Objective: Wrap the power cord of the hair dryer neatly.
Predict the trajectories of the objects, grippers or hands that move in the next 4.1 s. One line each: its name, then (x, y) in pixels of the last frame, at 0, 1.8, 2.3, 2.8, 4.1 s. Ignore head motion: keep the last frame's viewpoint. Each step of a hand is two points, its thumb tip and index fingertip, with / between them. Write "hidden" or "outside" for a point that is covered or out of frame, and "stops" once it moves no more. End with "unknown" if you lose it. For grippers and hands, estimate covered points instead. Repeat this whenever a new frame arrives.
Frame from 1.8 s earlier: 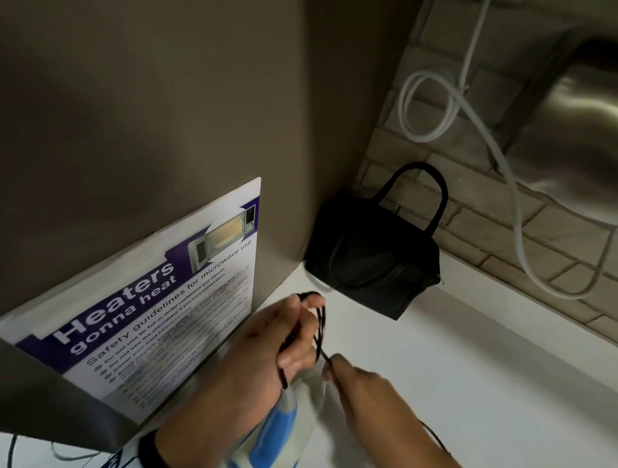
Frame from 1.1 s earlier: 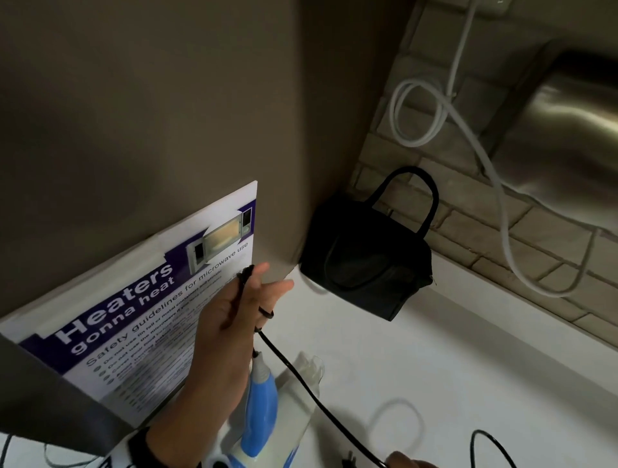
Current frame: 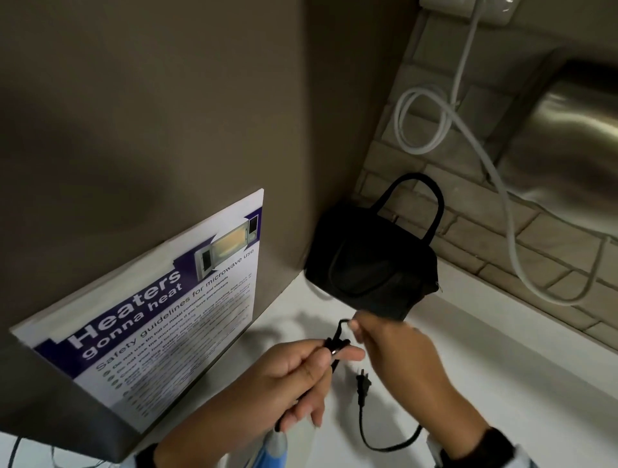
blue and white hair dryer: (275, 455) (274, 438) (280, 442) outside (273, 449)
black power cord: (336, 345) (280, 335) (296, 348) (336, 376) (294, 322)
left hand: (333, 348)/(366, 352) (268, 294)/(297, 305) (296, 308)/(318, 302) (340, 359)/(377, 367) (308, 316)/(321, 292)
right hand: (351, 323)/(363, 339) outside unknown

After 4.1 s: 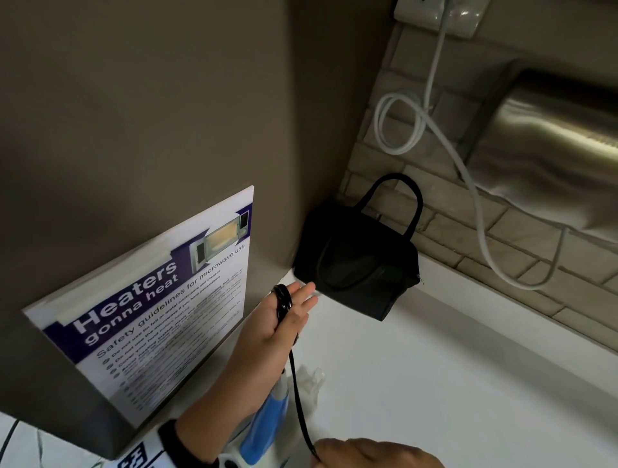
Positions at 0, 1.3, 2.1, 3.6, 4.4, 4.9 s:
blue and white hair dryer: (267, 429) (277, 403) (274, 399) (275, 397) (287, 405) (290, 407)
black power cord: (285, 311) (312, 303) (305, 288) (330, 330) (347, 316) (343, 307)
left hand: (298, 306)/(310, 283) (328, 284)/(342, 278) (321, 281)/(324, 262) (332, 293)/(330, 319) (328, 302)/(337, 318) (328, 306)/(330, 327)
right hand: outside (331, 312)/(330, 323) (324, 346)/(323, 356) (336, 302)/(333, 318) (368, 282)/(356, 310) (365, 279)/(361, 303)

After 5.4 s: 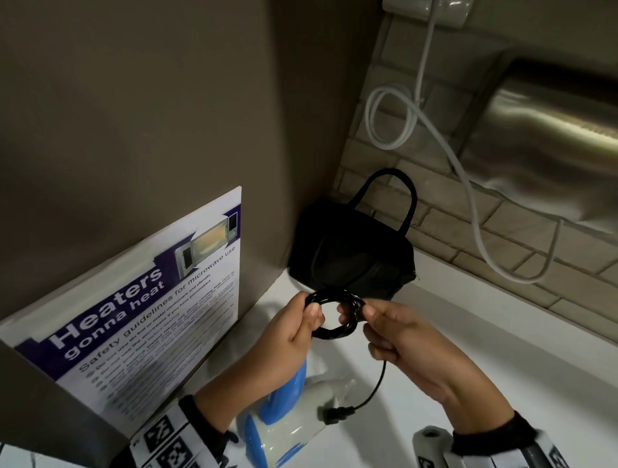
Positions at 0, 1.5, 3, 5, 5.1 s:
blue and white hair dryer: (287, 413) (287, 413) (296, 427) (287, 421) (285, 420)
black power cord: (334, 313) (326, 316) (339, 332) (312, 313) (301, 315)
left hand: (315, 300)/(322, 321) (310, 302)/(319, 318) (319, 313)/(324, 338) (290, 299)/(314, 301) (283, 296)/(304, 300)
right hand: (363, 306)/(340, 317) (350, 312)/(343, 309) (409, 365)/(399, 372) (338, 426)/(311, 394) unknown

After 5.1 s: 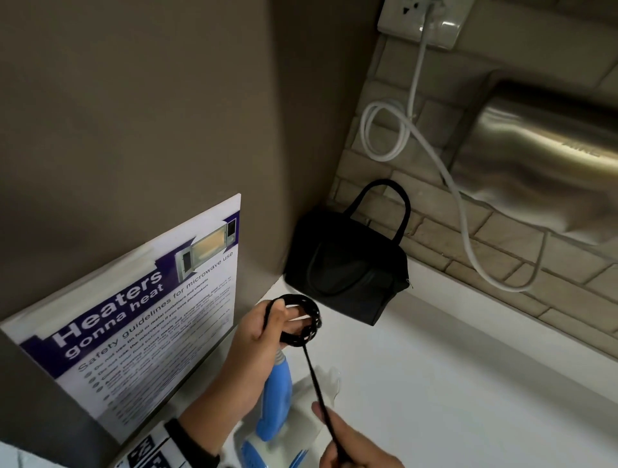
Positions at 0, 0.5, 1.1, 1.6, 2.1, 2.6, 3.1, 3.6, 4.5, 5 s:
blue and white hair dryer: (279, 425) (282, 433) (283, 435) (291, 441) (288, 442) (288, 442) (292, 440) (287, 439) (286, 439) (278, 428)
black power cord: (296, 320) (301, 332) (294, 324) (322, 335) (325, 329) (330, 330) (336, 334) (337, 330) (333, 334) (303, 320)
left hand: (280, 301)/(299, 306) (316, 326)/(287, 335) (300, 305)/(291, 315) (317, 317)/(322, 329) (312, 311)/(326, 312) (316, 309)/(339, 316) (322, 314)/(327, 340) (321, 307)/(322, 334) (352, 335)/(332, 337) (322, 301)/(322, 301)

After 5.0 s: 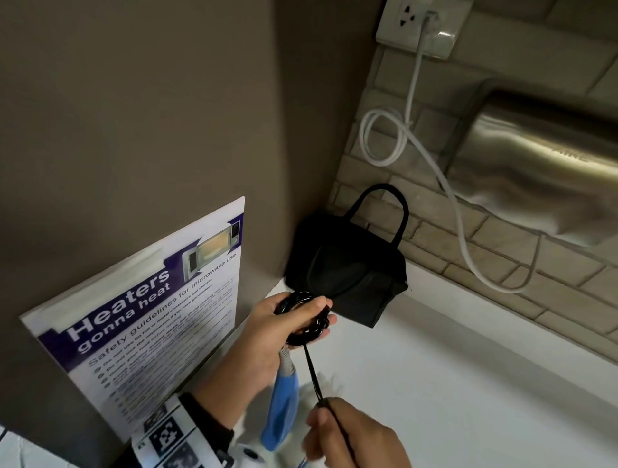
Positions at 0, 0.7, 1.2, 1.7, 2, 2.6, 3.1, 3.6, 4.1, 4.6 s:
blue and white hair dryer: (280, 425) (288, 426) (293, 429) (290, 428) (290, 428) (288, 425) (290, 428) (289, 422) (291, 428) (289, 418)
black power cord: (304, 319) (316, 314) (327, 326) (333, 333) (335, 330) (329, 319) (338, 318) (349, 321) (360, 320) (354, 328)
left hand: (322, 301)/(323, 301) (325, 290)/(328, 293) (337, 300)/(347, 307) (332, 291)/(341, 298) (327, 292)/(337, 297) (318, 288)/(322, 283) (327, 293)/(329, 296) (329, 306)/(341, 305) (349, 332)/(351, 310) (329, 309)/(335, 306)
right hand: (333, 423)/(325, 433) (342, 382)/(325, 380) (331, 354)/(336, 336) (332, 362)/(313, 356) (334, 360)/(317, 339) (336, 349)/(326, 337) (338, 336)/(331, 328) (343, 338)/(346, 325) (359, 332)/(355, 322) (355, 339)/(339, 329)

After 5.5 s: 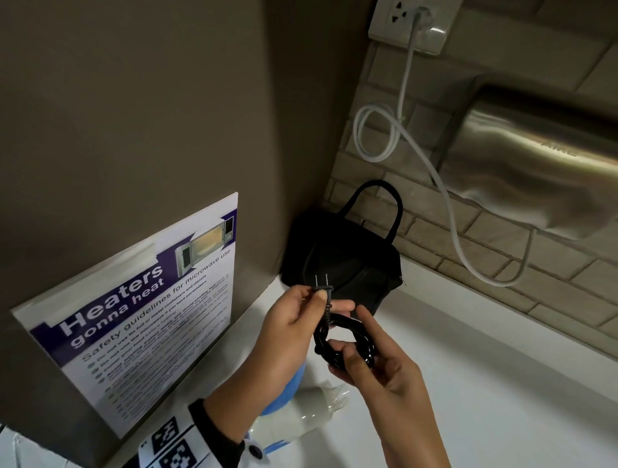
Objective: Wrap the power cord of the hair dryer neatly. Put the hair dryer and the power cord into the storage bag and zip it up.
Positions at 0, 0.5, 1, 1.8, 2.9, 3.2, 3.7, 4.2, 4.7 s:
blue and white hair dryer: (288, 412) (291, 418) (282, 416) (336, 456) (342, 462) stops
black power cord: (344, 341) (352, 348) (353, 359) (393, 381) (393, 415) stops
black storage bag with handles: (341, 261) (341, 261) (341, 261) (341, 261) (341, 261) (341, 261) (338, 265) (328, 335) (274, 363)
left hand: (322, 291)/(335, 297) (339, 303)/(345, 312) (344, 323)/(360, 320) (348, 424)/(348, 404) (326, 418)/(329, 415) (309, 417)/(312, 418) (289, 396)/(294, 390) (295, 329)/(311, 327) (250, 337)/(259, 327)
right hand: (349, 352)/(354, 308) (353, 349)/(344, 329) (347, 347)/(338, 330) (400, 365)/(397, 363) (401, 406)/(400, 386) (358, 361)/(355, 338) (357, 287)/(366, 260) (377, 319)/(363, 302) (312, 359)/(307, 335)

